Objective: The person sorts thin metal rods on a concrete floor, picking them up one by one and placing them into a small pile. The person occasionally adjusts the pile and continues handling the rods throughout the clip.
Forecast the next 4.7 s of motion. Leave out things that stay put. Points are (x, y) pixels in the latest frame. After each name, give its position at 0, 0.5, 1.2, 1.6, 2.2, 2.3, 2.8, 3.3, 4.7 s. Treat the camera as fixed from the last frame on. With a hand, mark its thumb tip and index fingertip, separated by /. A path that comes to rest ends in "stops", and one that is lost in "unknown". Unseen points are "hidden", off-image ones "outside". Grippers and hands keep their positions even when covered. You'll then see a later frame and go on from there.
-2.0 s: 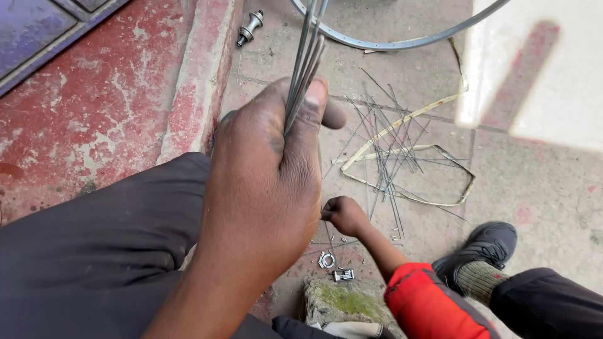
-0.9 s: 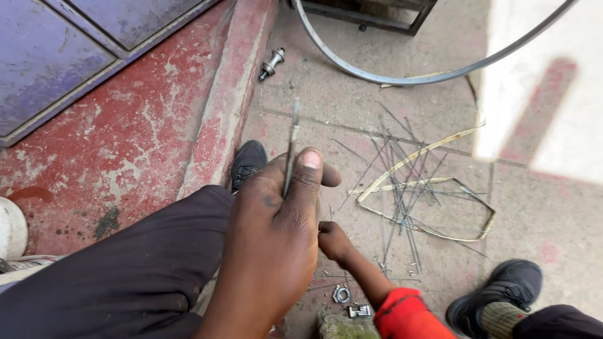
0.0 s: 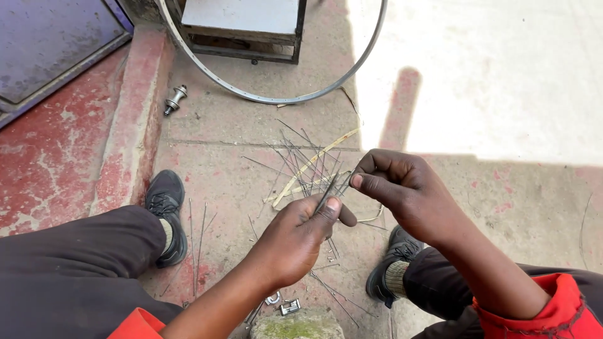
bundle of thin metal spokes: (323, 199) (315, 191) (285, 189) (296, 193) (317, 206) (318, 205) (310, 202) (303, 203) (299, 199)
handful of small spoke nipples: hidden hidden (368, 210) (364, 214) (361, 186) hidden hidden hidden hidden
left hand: (332, 197)/(350, 228) (325, 189)/(333, 219) (305, 190)/(317, 195) (312, 195)/(323, 206) (342, 203)/(345, 207) (344, 201)/(348, 203) (338, 201)/(337, 199) (334, 205)/(335, 207) (327, 199)/(328, 196)
right hand: (355, 181)/(355, 193) (343, 206)/(347, 216) (370, 199)/(347, 189) (360, 196)/(343, 193) (363, 194)/(358, 177) (362, 195)/(358, 179) (354, 192)/(354, 181) (348, 196)/(340, 190) (343, 202)/(340, 196)

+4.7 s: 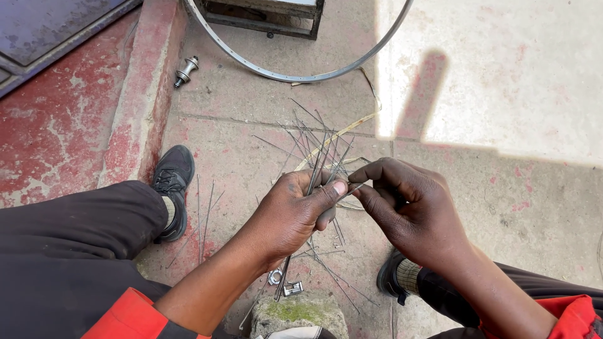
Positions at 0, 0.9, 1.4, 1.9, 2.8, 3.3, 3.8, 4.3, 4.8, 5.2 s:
bundle of thin metal spokes: (311, 188) (302, 179) (306, 180) (306, 180) (321, 184) stops
left hand: (341, 190)/(341, 188) (330, 167)/(350, 182) (336, 167)/(353, 190) (329, 168)/(345, 191) (342, 187)/(331, 209) (341, 189)/(326, 187) (342, 189)/(333, 208) (346, 191)/(330, 215) (343, 191)/(339, 206) (348, 193)/(343, 210)
right hand: (358, 194)/(356, 188) (366, 194)/(362, 181) (377, 177)/(366, 178) (388, 169)/(384, 177) (379, 181)/(367, 175) (368, 181)/(372, 196) (361, 174)/(367, 209) (362, 187)/(372, 204) (363, 177)/(365, 206) (361, 178)/(366, 207)

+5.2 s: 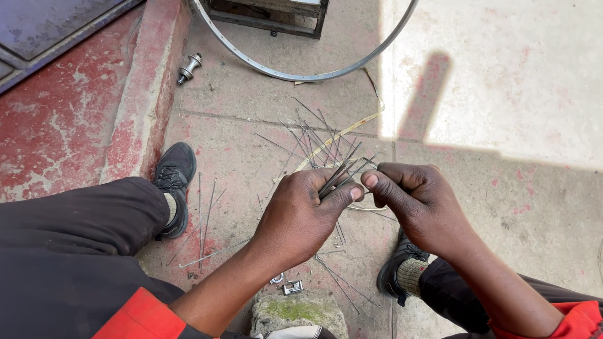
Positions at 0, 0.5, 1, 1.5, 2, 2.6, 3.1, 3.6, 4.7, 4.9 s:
bundle of thin metal spokes: (330, 185) (331, 183) (329, 185) (329, 180) (313, 155) (221, 85) (228, 90) (325, 171) (326, 179) (324, 180)
handful of small spoke nipples: hidden hidden hidden hidden hidden hidden hidden hidden (395, 205) (389, 191)
single thin metal spoke: (276, 229) (277, 225) (275, 225) (287, 229) (324, 240) (236, 232) (196, 228) stops
left hand: (354, 193)/(349, 209) (356, 188)/(356, 201) (354, 190)/(354, 200) (348, 176)/(354, 196) (321, 157)/(335, 176) (236, 94)/(270, 119) (226, 88)/(264, 115) (330, 175)/(343, 173) (330, 184)/(342, 190) (327, 185)/(336, 169)
right hand: (368, 178)/(372, 207) (372, 171)/(380, 208) (371, 177)/(374, 205) (373, 177)/(367, 181) (381, 175)/(380, 189) (306, 194)/(311, 207) (323, 160)/(316, 168) (392, 185)/(374, 186) (384, 184)/(369, 184) (386, 189)/(373, 180)

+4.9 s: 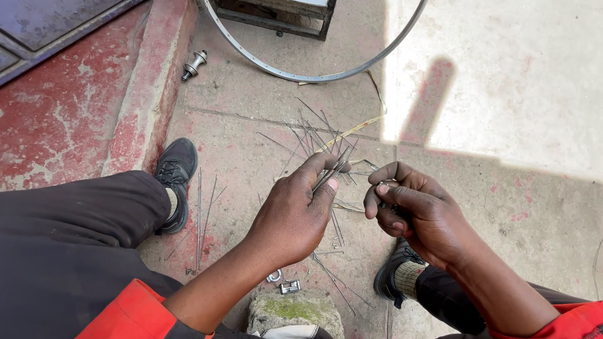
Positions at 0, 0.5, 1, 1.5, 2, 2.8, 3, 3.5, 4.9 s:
bundle of thin metal spokes: (325, 178) (330, 185) (331, 192) (332, 192) (332, 192) (331, 192) (331, 190) (332, 193) (326, 183)
handful of small spoke nipples: (388, 191) (395, 187) (402, 183) (407, 189) hidden hidden hidden hidden (406, 188)
single thin metal spoke: hidden (270, 234) (267, 233) (265, 227) (265, 225) (263, 225) (264, 224) (266, 225) (310, 197)
left hand: (328, 183)/(337, 167) (345, 201)/(359, 198) (344, 206)/(354, 199) (342, 208)/(356, 201) (345, 206)/(356, 199) (343, 206)/(354, 202) (342, 205)/(354, 196) (346, 209)/(357, 201) (325, 190)/(331, 173)
right hand: (385, 189)/(374, 179) (383, 180)/(376, 184) (381, 189)/(373, 185) (378, 192)/(374, 206) (382, 174)/(396, 215) (374, 192)/(379, 204) (378, 177)/(375, 205) (376, 177)/(383, 213) (378, 189)/(391, 210)

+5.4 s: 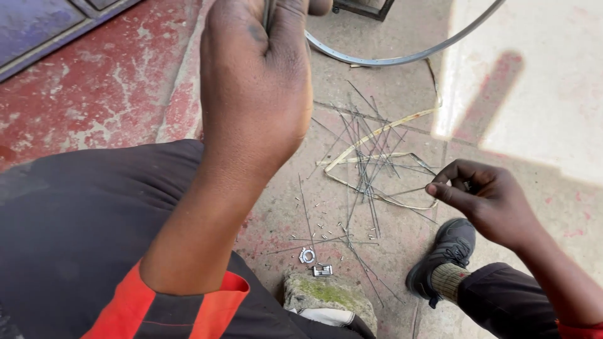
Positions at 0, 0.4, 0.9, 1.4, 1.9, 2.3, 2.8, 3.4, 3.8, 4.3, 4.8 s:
bundle of thin metal spokes: (269, 14) (315, 41) (350, 62) (435, 189) (420, 175) (413, 164) (412, 166) (409, 171) (408, 172) stops
handful of small spoke nipples: hidden hidden hidden hidden hidden (462, 189) (451, 189) (470, 183) stops
single thin metal spoke: (377, 199) (313, 194) (253, 190) stops
single thin metal spoke: hidden hidden hidden hidden hidden (344, 191) (341, 191) (339, 191) (334, 191) stops
left hand: outside/(321, 9) outside/(291, 45) (340, 83)/(355, 86) (428, 197)/(431, 200) (417, 181)/(420, 187) (412, 171)/(415, 176) (412, 174)/(413, 177) (415, 175)/(416, 180) (415, 176)/(414, 180) (413, 175)/(413, 178) (412, 175)/(411, 176)
right hand: (433, 191)/(433, 195) (306, 198)/(314, 202) (397, 193)/(405, 214) (461, 172)/(459, 197) (442, 184)/(439, 213) (468, 177)/(438, 168) (464, 173)/(457, 179) (455, 189)/(442, 180) (446, 191)/(438, 178) stops

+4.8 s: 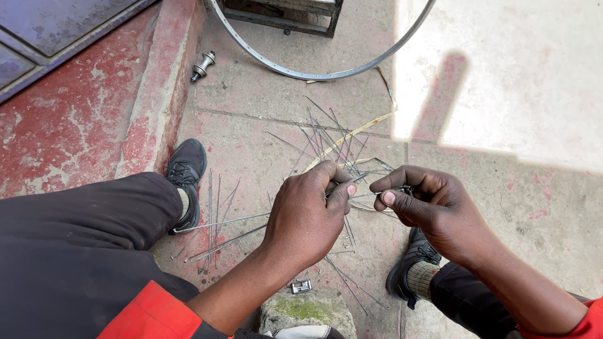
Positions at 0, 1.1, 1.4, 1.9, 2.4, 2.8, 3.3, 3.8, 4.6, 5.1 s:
right hand: (384, 198)/(375, 189) (380, 195)/(372, 197) (383, 177)/(377, 207) (375, 185)/(374, 202) (374, 188)/(376, 208) (378, 182)/(381, 216) (374, 196)/(373, 204) (374, 188)/(380, 213) (380, 179)/(382, 215) (366, 198)/(367, 201)

